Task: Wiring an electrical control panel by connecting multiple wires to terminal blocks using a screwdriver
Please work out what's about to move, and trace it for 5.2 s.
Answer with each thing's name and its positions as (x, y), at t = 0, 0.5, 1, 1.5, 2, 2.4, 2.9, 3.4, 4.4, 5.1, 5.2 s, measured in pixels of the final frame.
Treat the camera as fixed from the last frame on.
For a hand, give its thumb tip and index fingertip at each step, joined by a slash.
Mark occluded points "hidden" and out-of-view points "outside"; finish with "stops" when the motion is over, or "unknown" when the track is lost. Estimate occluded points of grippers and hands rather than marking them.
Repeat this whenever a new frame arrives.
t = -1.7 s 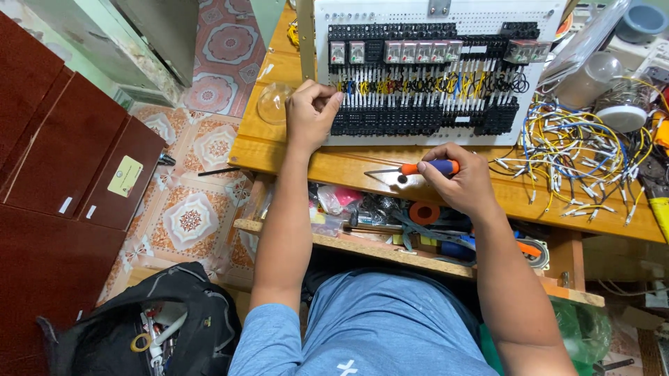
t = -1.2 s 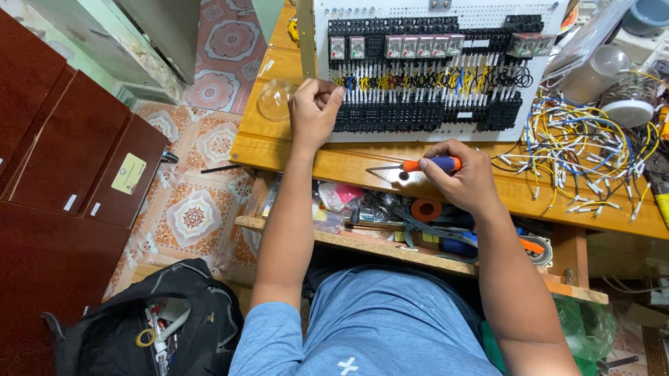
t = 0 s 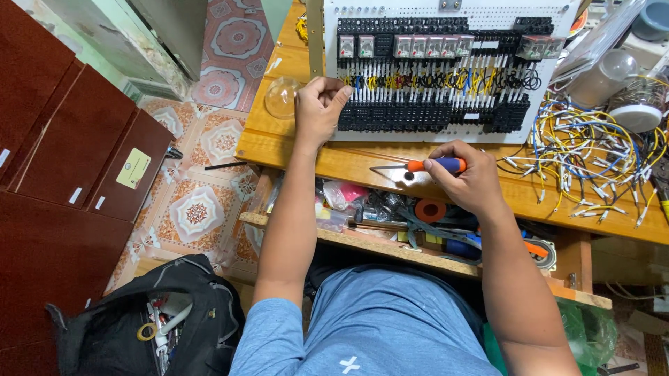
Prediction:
orange and blue screwdriver: (418, 166) (418, 166) (418, 166) (416, 166) (416, 166) (415, 166) (415, 166) (414, 167) (374, 120) hidden hidden
right hand: (428, 162)/(431, 157) (428, 163)/(432, 157) (428, 163)/(432, 157) (427, 163)/(430, 158) (425, 163)/(431, 163) (425, 163)/(430, 163) (425, 165)/(431, 163) (423, 165)/(430, 163) (372, 128)/(379, 117) (352, 135)/(337, 107) (355, 139)/(330, 116)

